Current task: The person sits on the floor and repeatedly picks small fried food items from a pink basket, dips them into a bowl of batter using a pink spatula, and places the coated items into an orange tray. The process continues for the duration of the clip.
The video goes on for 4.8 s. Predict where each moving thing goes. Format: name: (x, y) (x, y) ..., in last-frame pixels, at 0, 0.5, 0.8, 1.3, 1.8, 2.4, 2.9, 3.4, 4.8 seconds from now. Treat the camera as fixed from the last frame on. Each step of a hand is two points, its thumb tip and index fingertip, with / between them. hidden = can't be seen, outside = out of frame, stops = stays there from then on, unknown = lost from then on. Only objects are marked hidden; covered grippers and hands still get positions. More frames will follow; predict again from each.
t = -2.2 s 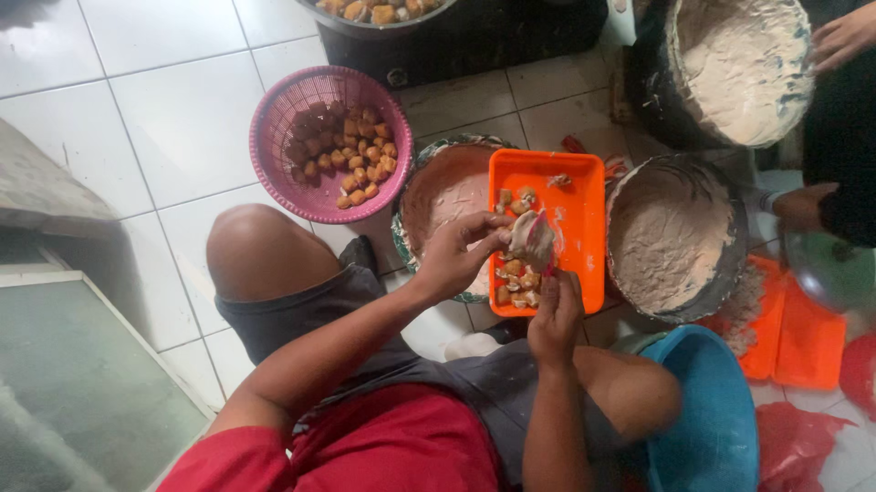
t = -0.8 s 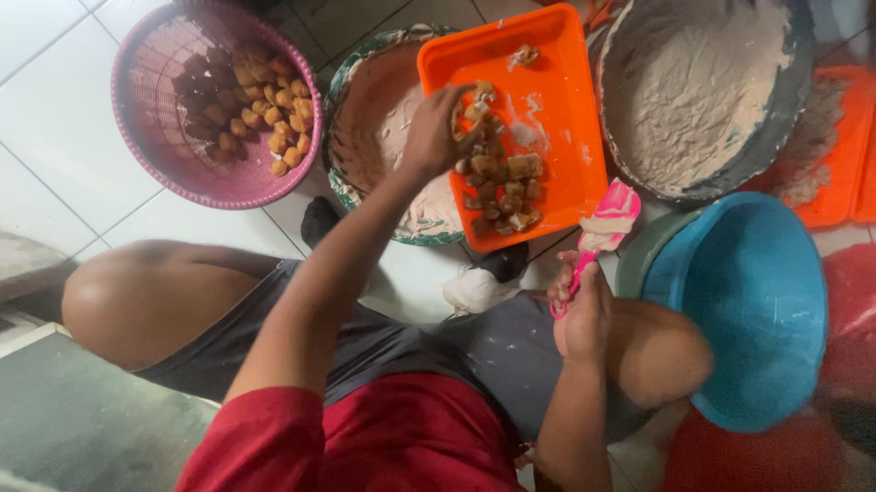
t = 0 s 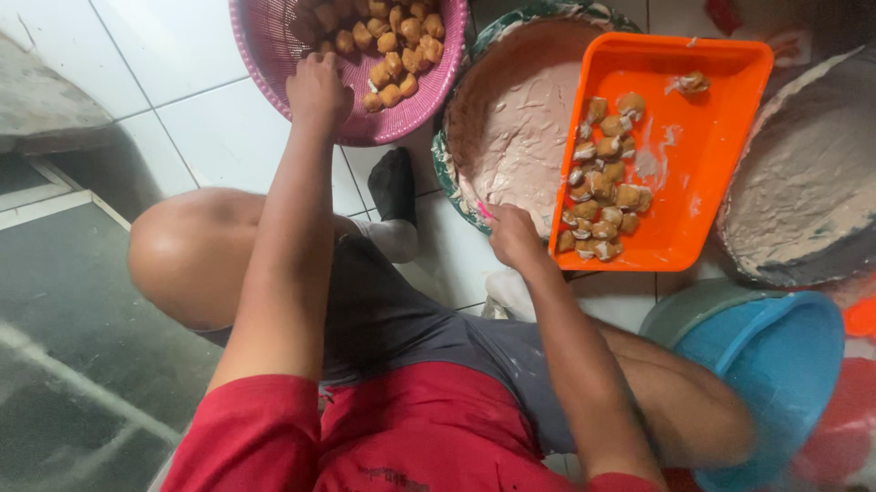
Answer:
pink spatula: (485, 209) (491, 187) (544, 228) (627, 226) (683, 249) (663, 255) (692, 264) (677, 271) (636, 243)
fried tofu piece: hidden hidden hidden (544, 192) (600, 273) (651, 263) (672, 251) (676, 231) (639, 90)
left hand: (340, 88)/(332, 64) (359, 98)/(352, 76) (376, 80)/(371, 71) (551, 194)/(549, 188) (595, 261)/(597, 259) (657, 254)/(670, 229) (675, 287)/(671, 225) (653, 230)/(676, 212) (549, 63)/(538, 12)
right hand: (489, 222)/(484, 213) (489, 220)/(482, 208) (537, 259)/(532, 249) (573, 262)/(587, 254) (620, 276)/(625, 272) (666, 293)/(646, 273) (688, 296)/(690, 287) (686, 309)/(682, 299) (621, 279)/(604, 274)

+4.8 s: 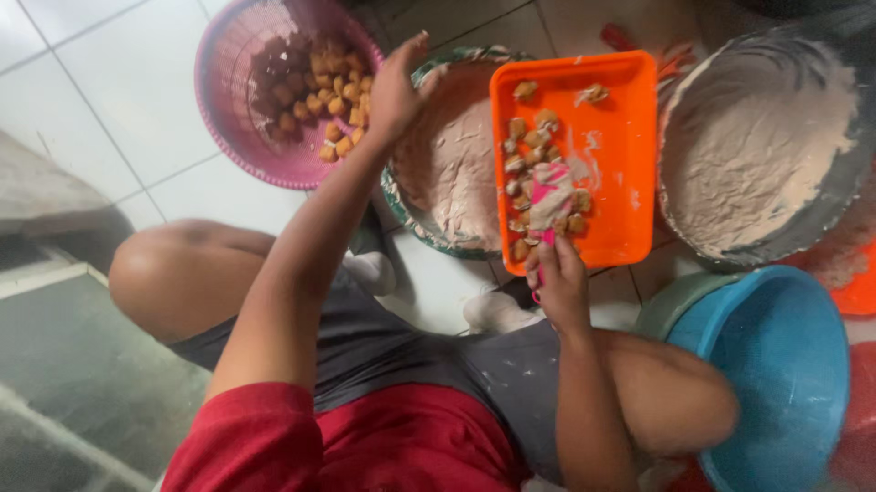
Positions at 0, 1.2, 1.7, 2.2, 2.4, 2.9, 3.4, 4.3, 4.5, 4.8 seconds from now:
pink spatula: (550, 208) (467, 224) (497, 210) (480, 206) (478, 202) (543, 201) (564, 190) (560, 198) (565, 201) (567, 211)
fried tofu piece: hidden hidden hidden hidden (375, 111) (496, 218) (509, 226) (539, 193) (540, 198) (523, 173)
left hand: (441, 73)/(421, 36) (344, 132)/(333, 122) (354, 147)/(344, 149) (330, 131)/(323, 123) (378, 126)/(373, 113) (503, 239)/(502, 211) (499, 223)/(510, 222) (528, 216)/(541, 183) (542, 220)/(538, 176) (538, 194)/(534, 166)
right hand: (544, 242)/(532, 244) (469, 245)/(461, 245) (504, 247)/(497, 247) (490, 246)/(491, 244) (468, 235)/(468, 245) (498, 231)/(507, 221) (534, 227)/(526, 225) (571, 227)/(559, 217) (570, 231)/(566, 227) (571, 234)/(580, 228)

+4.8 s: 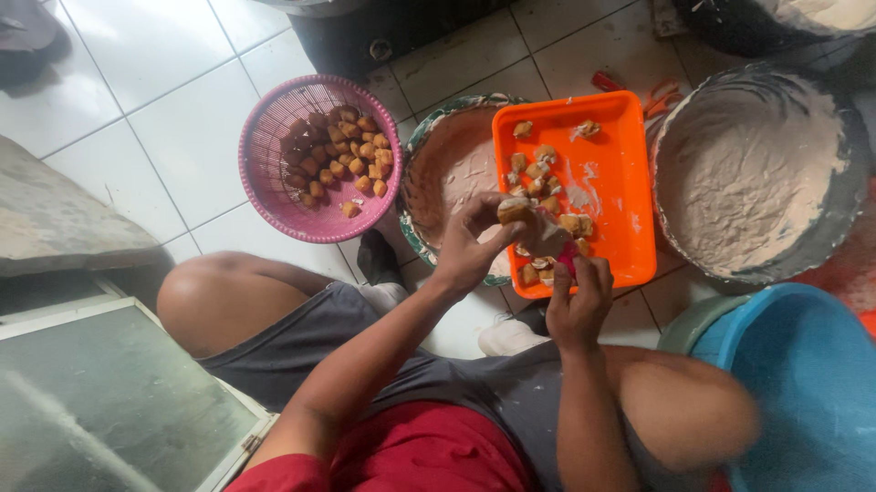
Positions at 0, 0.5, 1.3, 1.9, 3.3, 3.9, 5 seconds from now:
pink spatula: (554, 242) (513, 247) (540, 252) (580, 249) (467, 247) (514, 226) (534, 246)
fried tofu piece: (513, 210) (485, 197) (478, 197) (509, 164) (512, 147) stops
fried tofu piece: hidden hidden hidden hidden hidden (476, 247) (494, 219)
left hand: (521, 227)/(517, 202) (482, 199)/(488, 183) (486, 212)/(486, 188) (507, 171)/(498, 147) (360, 191)/(350, 189) (471, 265)/(478, 241) (507, 211)/(504, 213)
right hand: (559, 263)/(568, 257) (532, 272)/(542, 260) (547, 270)/(522, 275) (583, 278)/(551, 277) (469, 276)/(466, 271) (475, 259)/(490, 260) (542, 269)/(511, 269)

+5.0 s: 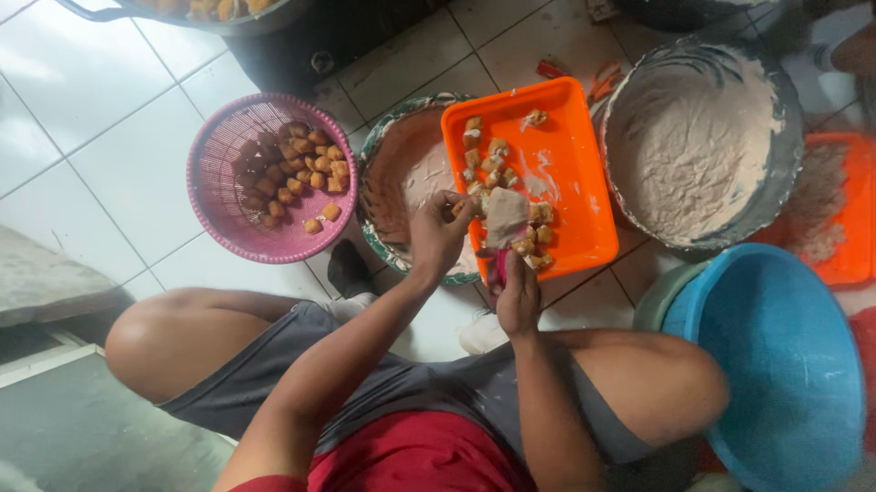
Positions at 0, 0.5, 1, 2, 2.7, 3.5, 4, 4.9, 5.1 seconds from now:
pink spatula: (505, 230) (510, 226) (522, 228) (490, 253) (586, 244) (395, 242) (414, 252) (511, 200) (519, 203)
fried tofu piece: (465, 208) (490, 222) (500, 218) (471, 208) (484, 151) stops
fried tofu piece: hidden hidden hidden hidden hidden hidden (307, 230) (464, 249) (473, 228)
left hand: (474, 198)/(472, 201) (483, 230)/(490, 194) (496, 242)/(489, 203) (477, 226)/(473, 193) (485, 160)/(464, 129) (279, 195)/(259, 184) (320, 210)/(318, 209) (461, 248)/(465, 245) (457, 228)/(464, 232)
right hand: (515, 252)/(485, 255) (518, 249)/(510, 240) (522, 247)/(527, 245) (498, 271)/(476, 279) (587, 271)/(560, 271) (410, 251)/(405, 246) (422, 281)/(416, 275) (479, 244)/(481, 242) (495, 241)/(488, 242)

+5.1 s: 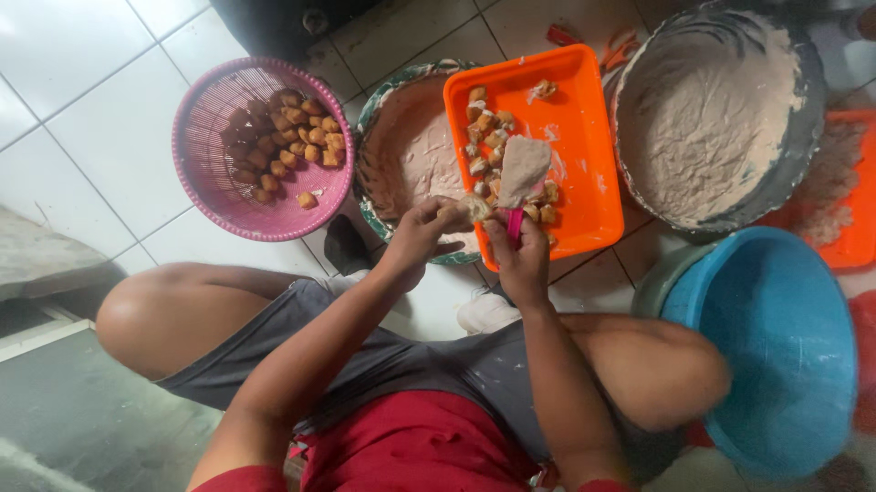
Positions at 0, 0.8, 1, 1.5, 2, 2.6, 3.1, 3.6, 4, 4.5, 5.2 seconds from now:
pink spatula: (521, 184) (511, 192) (515, 198) (488, 197) (471, 209) (565, 179) (413, 210) (397, 197) (374, 222) (405, 214) (497, 191)
fried tofu piece: (474, 209) (496, 190) (492, 183) (438, 133) (445, 173) (479, 99) stops
left hand: (459, 209)/(466, 213) (488, 215)/(482, 185) (493, 210)/(483, 172) (439, 139)/(438, 122) (464, 192)/(461, 170) (453, 129)/(457, 116) (235, 157)/(230, 154) (299, 218)/(294, 209) (301, 197)/(297, 198) (274, 172)/(269, 166) (461, 208)/(466, 214)
right hand: (497, 223)/(489, 224) (519, 218)/(515, 209) (518, 224)/(521, 213) (505, 223)/(506, 216) (486, 227)/(473, 229) (564, 206)/(537, 209) (434, 235)/(427, 225) (413, 219)/(407, 207) (392, 243)/(386, 239) (416, 247)/(414, 246) (474, 237)/(478, 226)

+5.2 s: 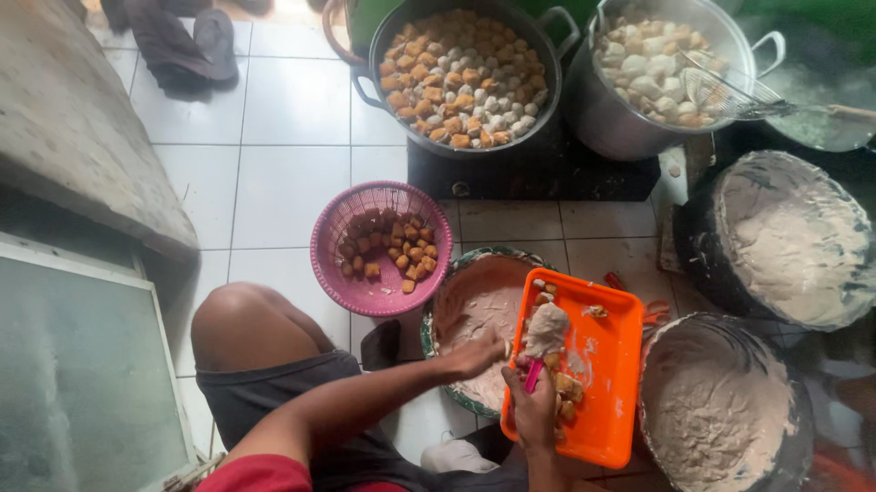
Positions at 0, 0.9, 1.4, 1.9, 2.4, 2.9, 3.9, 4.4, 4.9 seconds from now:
pink spatula: (542, 344) (562, 359) (581, 370) (554, 367) (588, 373) (602, 395) (424, 358) (507, 353) (532, 360)
fried tofu piece: (505, 348) (547, 349) (563, 343) (554, 328) (546, 333) (549, 308) hidden hidden hidden
fried tofu piece: hidden hidden hidden hidden hidden hidden hidden (446, 275) (497, 367)
left hand: (506, 345)/(504, 353) (554, 350)/(556, 344) (558, 359)/(562, 337) (546, 338)/(555, 322) (542, 350)/(549, 325) (544, 333)/(552, 304) (351, 269)/(353, 260) (439, 274)/(436, 273) (490, 378)/(485, 363)
right hand: (509, 369)/(516, 363) (564, 390)/(543, 382) (581, 394)/(583, 391) (565, 395)/(566, 390) (591, 403)/(565, 399) (601, 422)/(570, 422) (437, 376)/(433, 366) (488, 379)/(491, 383) (499, 373)/(498, 371)

